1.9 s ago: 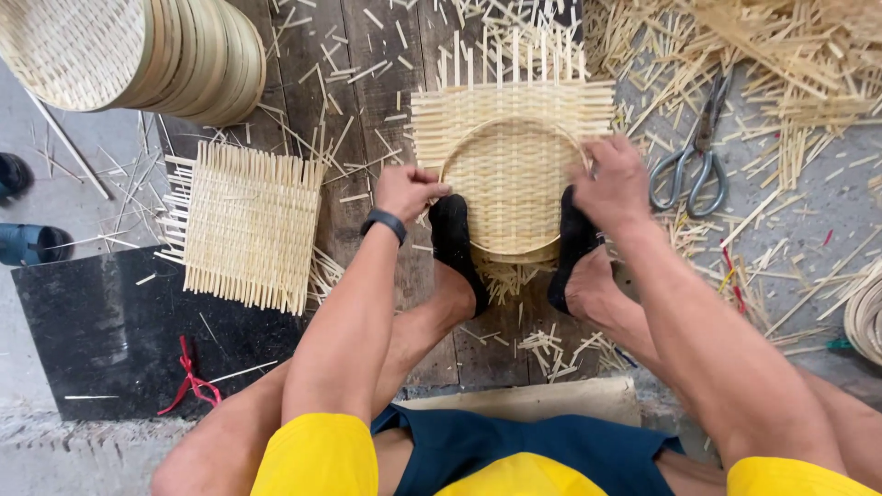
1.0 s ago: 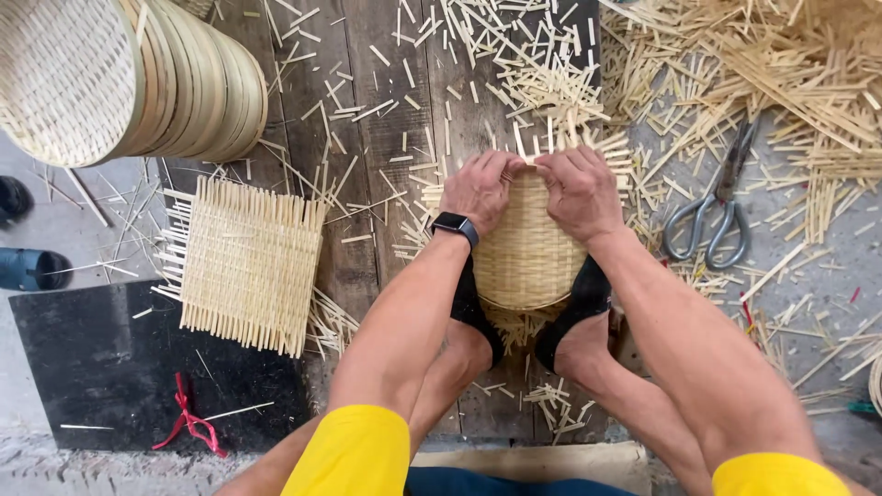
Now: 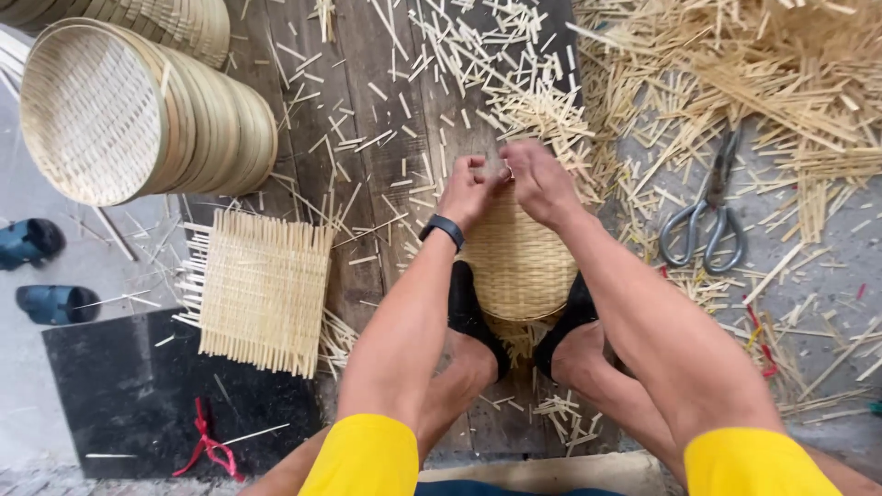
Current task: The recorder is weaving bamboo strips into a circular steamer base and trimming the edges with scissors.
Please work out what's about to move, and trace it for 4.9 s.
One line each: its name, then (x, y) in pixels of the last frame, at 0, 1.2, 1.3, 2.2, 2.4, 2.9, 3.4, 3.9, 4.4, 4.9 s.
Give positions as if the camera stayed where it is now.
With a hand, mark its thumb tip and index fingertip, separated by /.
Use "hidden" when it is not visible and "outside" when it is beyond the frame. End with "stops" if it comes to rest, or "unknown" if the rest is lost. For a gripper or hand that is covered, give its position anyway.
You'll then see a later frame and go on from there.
round woven bamboo tray: (518, 251) (554, 210) (554, 210) (564, 200) (574, 203) (566, 218) (565, 221) (553, 230) (550, 225) (535, 227)
large metal scissors: (711, 207) (711, 207) (729, 170) (716, 246) (690, 248) (670, 216) (641, 204) (628, 210) (627, 211) (627, 218)
round wooden mold with handle: hidden (512, 166) (509, 186) (548, 197) (558, 205) (555, 223) (558, 229) (548, 236) (549, 227) (537, 230)
left hand: (506, 172)/(481, 163) (542, 239)/(537, 199) (535, 256)/(524, 214) (584, 225)/(538, 145) (592, 237)/(539, 162) (572, 248)/(539, 175) (567, 265)/(553, 180) (532, 276)/(571, 200) (551, 259)/(529, 181) (530, 265)/(539, 185)
right hand: (521, 154)/(515, 158) (726, 215)/(736, 212) (692, 207)/(713, 194) (686, 259)/(709, 252) (665, 270)/(698, 246) (667, 230)/(698, 223) (636, 221)/(670, 195) (658, 222)/(658, 202) (660, 224)/(660, 196) (662, 222)/(658, 212)

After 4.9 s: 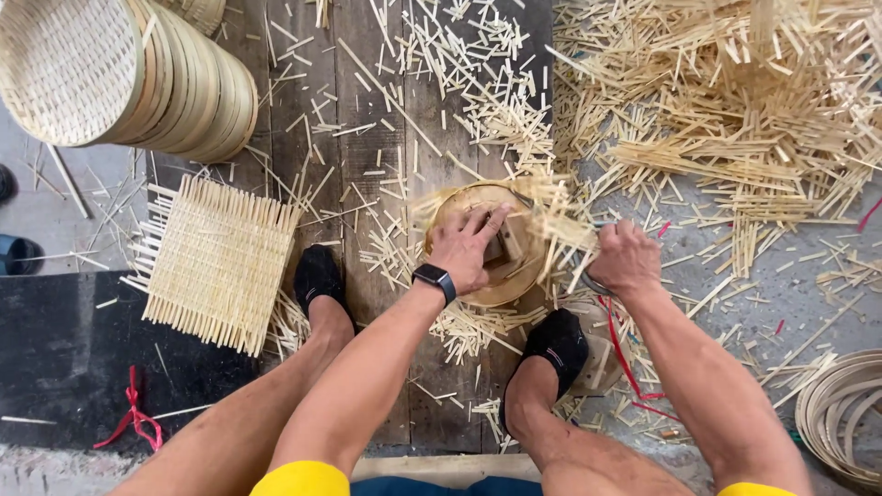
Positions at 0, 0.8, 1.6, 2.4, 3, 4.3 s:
round woven bamboo tray: (489, 242) (492, 255) (485, 257) (504, 263) (509, 260) (500, 258)
large metal scissors: (582, 245) (565, 239) (571, 234) (570, 234) (571, 232) (577, 242)
round wooden mold with handle: (498, 247) (501, 262) (499, 262) (510, 266) (510, 263) (500, 257)
left hand: (488, 279)/(504, 204) (516, 285)/(517, 223) (496, 295)/(493, 218) (497, 294)/(516, 221) (489, 291)/(520, 223) (527, 286)/(502, 236)
right hand: (615, 253)/(613, 244) (591, 248)/(599, 242) (580, 256)/(613, 233) (623, 251)/(621, 245) (587, 248)/(615, 235) (579, 258)/(616, 234)

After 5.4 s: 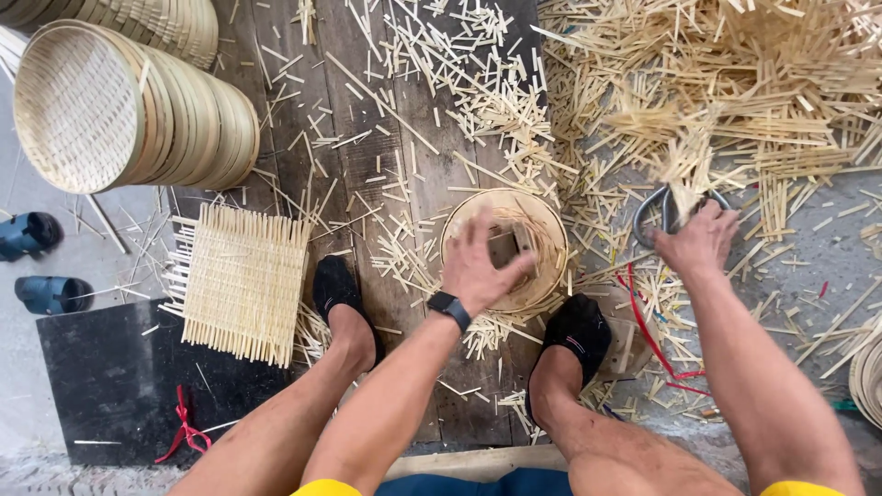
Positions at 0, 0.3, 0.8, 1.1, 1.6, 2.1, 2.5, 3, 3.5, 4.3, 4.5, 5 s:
round woven bamboo tray: (504, 251) (513, 258) (511, 269) (508, 263) (517, 259) (516, 246) (518, 233) (531, 231) (520, 246) (471, 232) (473, 232) (328, 122)
large metal scissors: (678, 204) (692, 219) stops
round wooden mold with handle: (506, 249) (515, 266) (515, 266) (507, 266) (514, 253) (514, 246) (530, 265) (541, 264) (531, 282) (598, 261) (613, 261) (569, 265)
left hand: (531, 260)/(487, 205) (526, 197)/(517, 178) (552, 216)/(548, 214) (457, 224)/(453, 229) (459, 238)/(457, 237) (481, 280)/(481, 278) (491, 274)/(486, 249) (505, 233)/(503, 211) (511, 231)/(514, 218) (402, 224)/(419, 224) (409, 248)/(400, 227) (309, 208)/(324, 198)
right hand: (652, 235)/(706, 212) (568, 247)/(574, 240) (566, 251)/(573, 248) (564, 267)/(578, 266) (570, 262)/(574, 260) (558, 273)/(556, 276) (533, 264)/(568, 233) (518, 287)/(572, 234) (535, 295)/(575, 238) (651, 260)/(602, 227) (664, 266)/(623, 230) (625, 265)/(599, 241)

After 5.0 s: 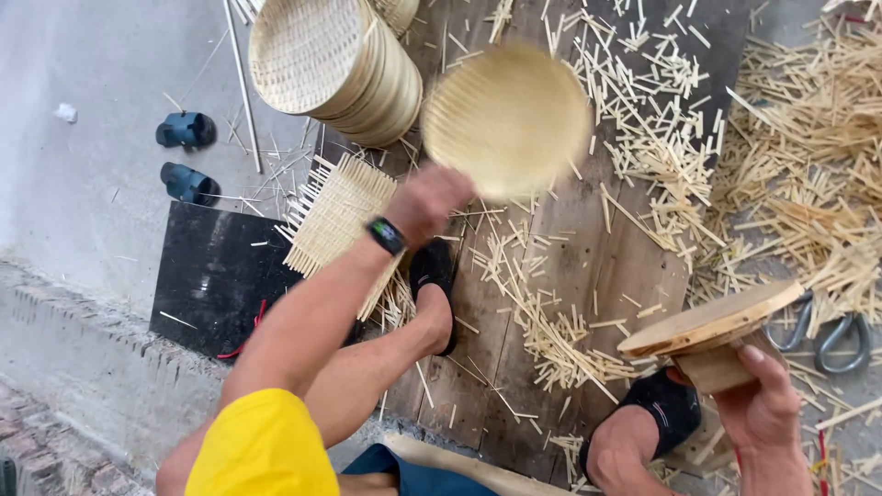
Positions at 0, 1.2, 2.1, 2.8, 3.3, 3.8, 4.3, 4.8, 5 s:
round woven bamboo tray: (506, 121) (297, 37) (611, 58) hidden hidden hidden hidden hidden hidden
round wooden mold with handle: (711, 328) (622, 328) (628, 370) (608, 306) (600, 276) (603, 284) (593, 296) hidden hidden
square woven bamboo mat: (345, 227) (345, 227) (345, 227) (345, 227) (337, 221) (491, 121) (521, 111) (634, 221) (619, 271)
square woven bamboo mat: hidden hidden hidden hidden (329, 213) (505, 117) (523, 134) (533, 99) (533, 99)
left hand: (455, 189)/(471, 185) (361, 84)/(334, 65) (575, 111)/(582, 120) (563, 286)/(562, 285) (387, 256)/(358, 233) (453, 179)/(449, 154) (522, 170)/(526, 151) (594, 306)/(604, 300) (575, 345)/(593, 333)
right hand: (748, 352)/(718, 319) (656, 348)/(642, 303) (679, 387)/(651, 337) (671, 319)/(637, 298) (631, 323)/(627, 319) (639, 331)/(627, 333) (642, 358)/(630, 360) (737, 308)/(695, 298) (678, 309)/(672, 300)

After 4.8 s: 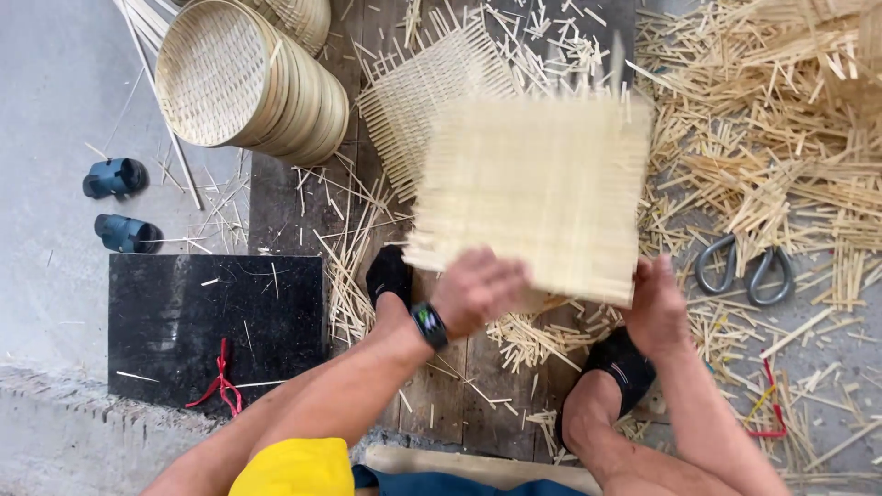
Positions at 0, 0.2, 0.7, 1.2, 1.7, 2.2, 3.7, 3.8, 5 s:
square woven bamboo mat: (535, 196) (538, 245) (521, 251) (521, 227) stops
thin bamboo hoop: hidden hidden hidden hidden hidden hidden (563, 254) (557, 268) (529, 361)
left hand: (521, 283)/(527, 275) (517, 324)/(529, 309) (458, 259)/(449, 246) (447, 236)/(436, 218) (407, 199)/(369, 180) (412, 200)/(384, 185) (460, 218)/(483, 227) (474, 215)/(498, 225) (430, 200)/(466, 267)
right hand: (646, 255)/(613, 255) (601, 268)/(596, 262) (581, 269)/(584, 256) outside outside unknown

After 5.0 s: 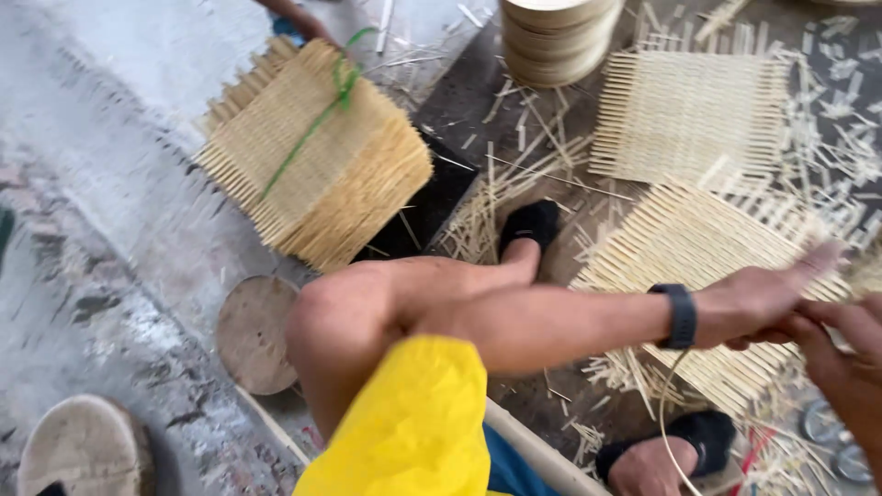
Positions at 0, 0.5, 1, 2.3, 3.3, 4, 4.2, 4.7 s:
thin bamboo hoop: (730, 413) (713, 334) (711, 350) (753, 360) (810, 376) (787, 297) (735, 300) (699, 301)
bundle of woven mats tied with green string: (314, 152) (318, 158) (289, 89) hidden (305, 89) stops
left hand: (801, 235)/(760, 305) (395, 235)/(417, 215) (377, 172)/(373, 146) (531, 270)/(534, 251) (772, 236)/(783, 266) (705, 214)/(727, 224) (678, 244)/(672, 238) (643, 259)/(642, 245)
right hand: (785, 312)/(779, 315) (770, 297)/(794, 301) (758, 327)/(779, 332) (857, 341)/(852, 350) outside (866, 357)/(858, 354) (808, 339)/(818, 336) (775, 334)/(784, 335)

